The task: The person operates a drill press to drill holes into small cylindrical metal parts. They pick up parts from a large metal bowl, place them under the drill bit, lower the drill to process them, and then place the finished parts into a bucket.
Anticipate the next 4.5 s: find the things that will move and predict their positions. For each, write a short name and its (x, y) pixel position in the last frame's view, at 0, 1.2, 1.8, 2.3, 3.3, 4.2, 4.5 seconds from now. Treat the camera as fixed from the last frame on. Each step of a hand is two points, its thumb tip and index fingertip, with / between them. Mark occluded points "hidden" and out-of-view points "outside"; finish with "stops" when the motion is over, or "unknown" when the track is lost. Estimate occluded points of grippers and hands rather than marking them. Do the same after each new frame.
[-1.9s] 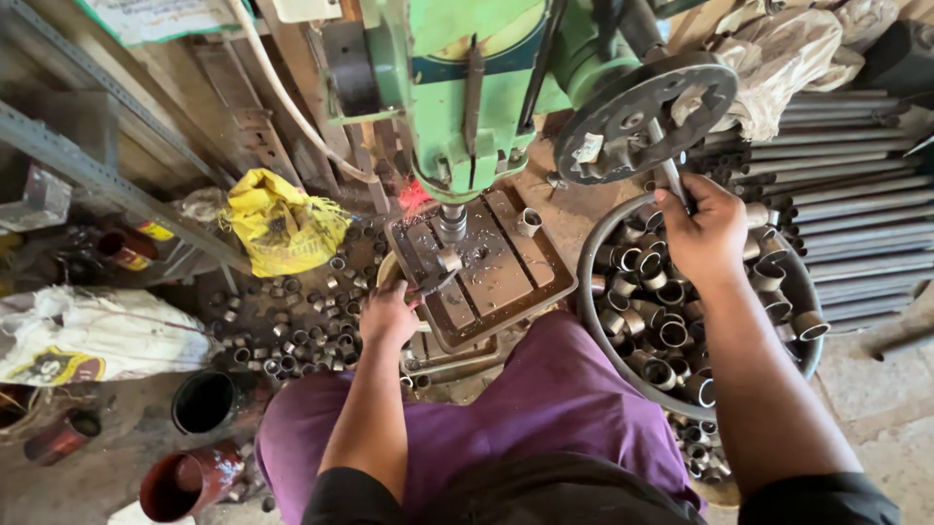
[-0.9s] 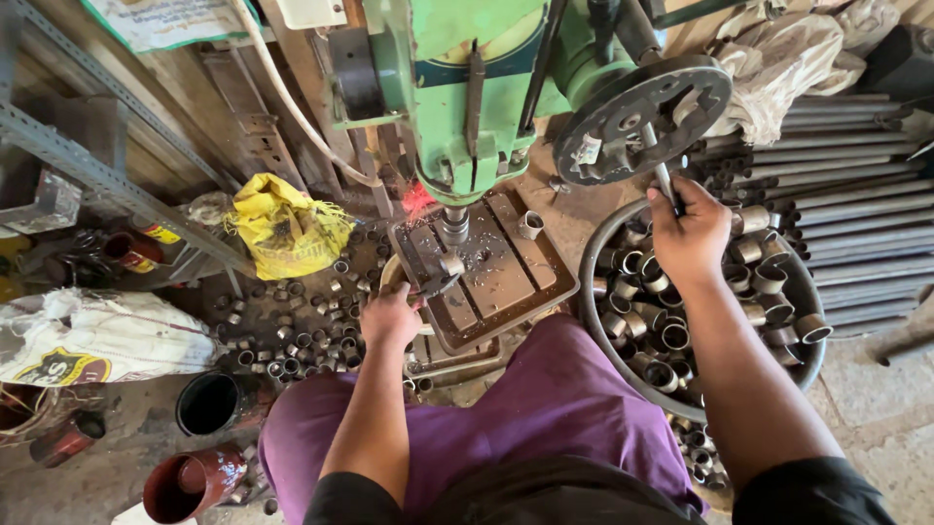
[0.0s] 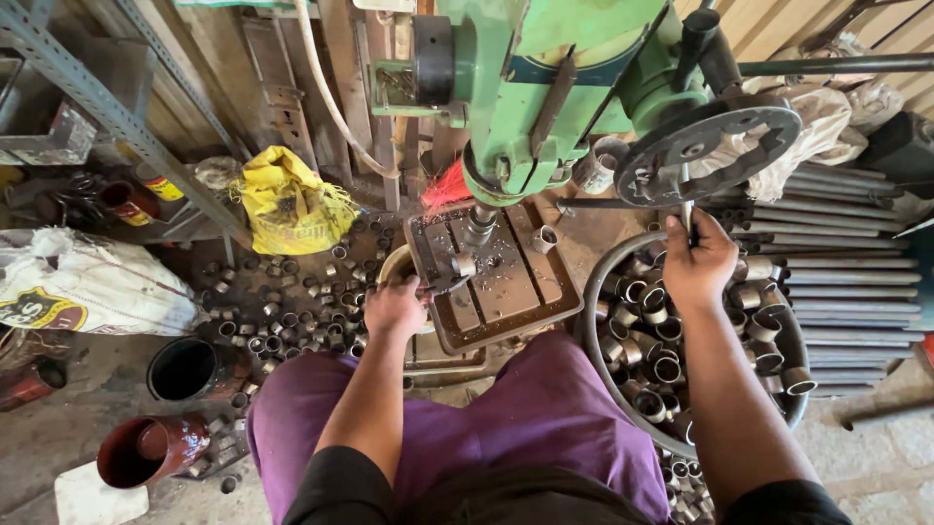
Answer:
drill press feed wheel with lever handles: (700, 155) (702, 164) (695, 165) (691, 163) (683, 169) (696, 160) (696, 160)
metal pliers: (441, 286) (441, 286) (442, 284) (440, 285) (432, 292) (315, 331) (356, 310)
small cylindrical metal sleeve: hidden hidden hidden hidden hidden (686, 307) (656, 298)
left hand: (427, 299)/(419, 284) (425, 298)/(413, 291) (424, 297)/(415, 285) (423, 298)/(415, 288) (410, 311)/(402, 303) (342, 347)/(305, 323) (350, 341)/(340, 317)
right hand: (673, 220)/(678, 209) (725, 11)/outside (698, 213)/(689, 188) (689, 204)/(677, 180) (821, 282)/outside (697, 304)/(693, 298) (689, 299)/(663, 283)

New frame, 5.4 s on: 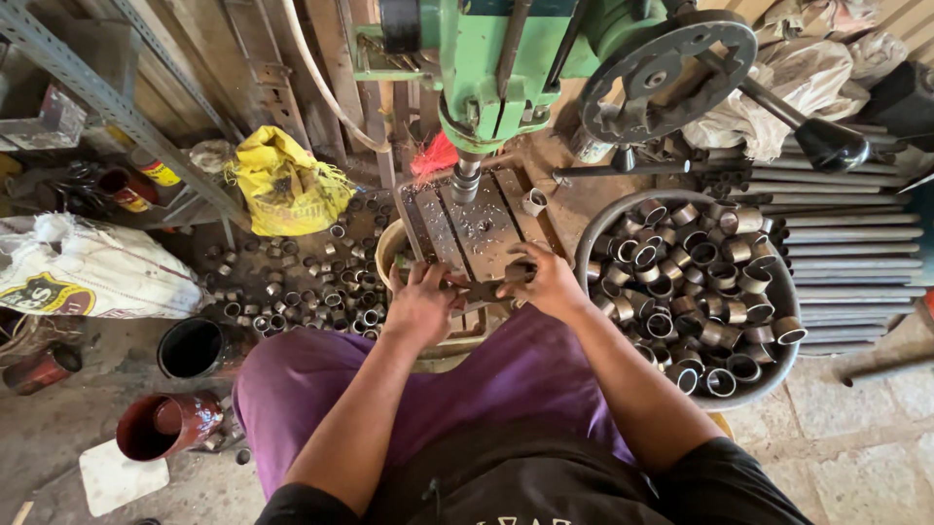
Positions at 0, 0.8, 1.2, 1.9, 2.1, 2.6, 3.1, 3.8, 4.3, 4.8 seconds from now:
drill press feed wheel with lever handles: (667, 79) (667, 79) (675, 99) (668, 99) (669, 102) (657, 104) (650, 106) (647, 106) (647, 107) (654, 117)
metal pliers: (479, 290) (429, 255) stops
small cylindrical metal sleeve: (518, 271) (451, 235) stops
left hand: (451, 304)/(457, 297) (417, 267)/(404, 258) stops
right hand: (499, 293)/(509, 253) (720, 198)/(730, 168) (733, 165)/(731, 147) (691, 169)/(687, 158) (660, 170)/(660, 163) (656, 170)/(661, 152) (652, 167)/(656, 152) (650, 167)/(656, 151) (653, 164)/(653, 152) (701, 70)/(672, 57)

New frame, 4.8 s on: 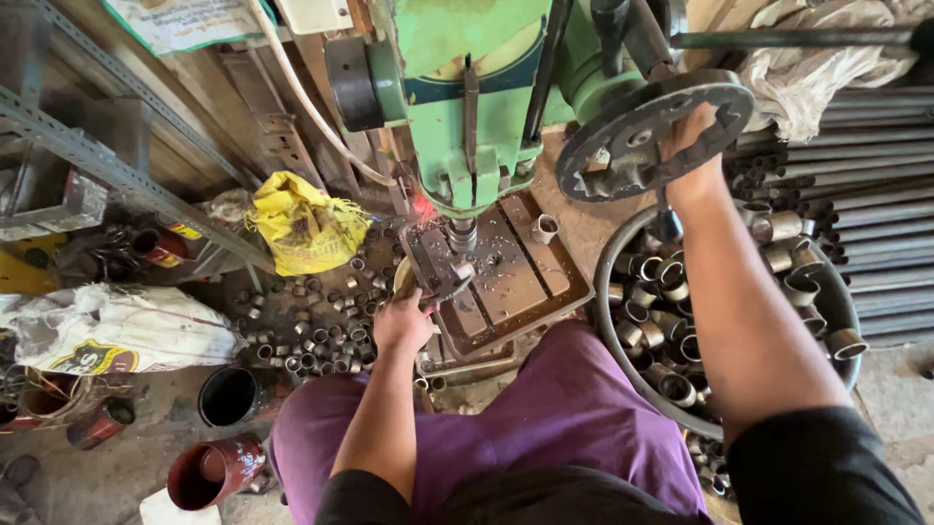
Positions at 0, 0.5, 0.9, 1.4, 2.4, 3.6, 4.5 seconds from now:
metal pliers: (445, 292) (446, 293) (447, 290) (446, 293) (437, 300) (325, 372) (417, 323)
small cylindrical metal sleeve: hidden hidden hidden hidden hidden (680, 333) (621, 315)
left hand: (434, 307)/(422, 298) (433, 305)/(423, 296) (434, 306)/(424, 297) (434, 305)/(424, 296) (427, 329)/(414, 310) (364, 370)/(327, 350) (411, 373)/(419, 340)
right hand: (696, 92)/(664, 80) (716, 33)/outside (722, 140)/(693, 84) (678, 179)/(668, 161) (785, 246)/outside (660, 340)/(676, 329) (630, 311)/(619, 289)

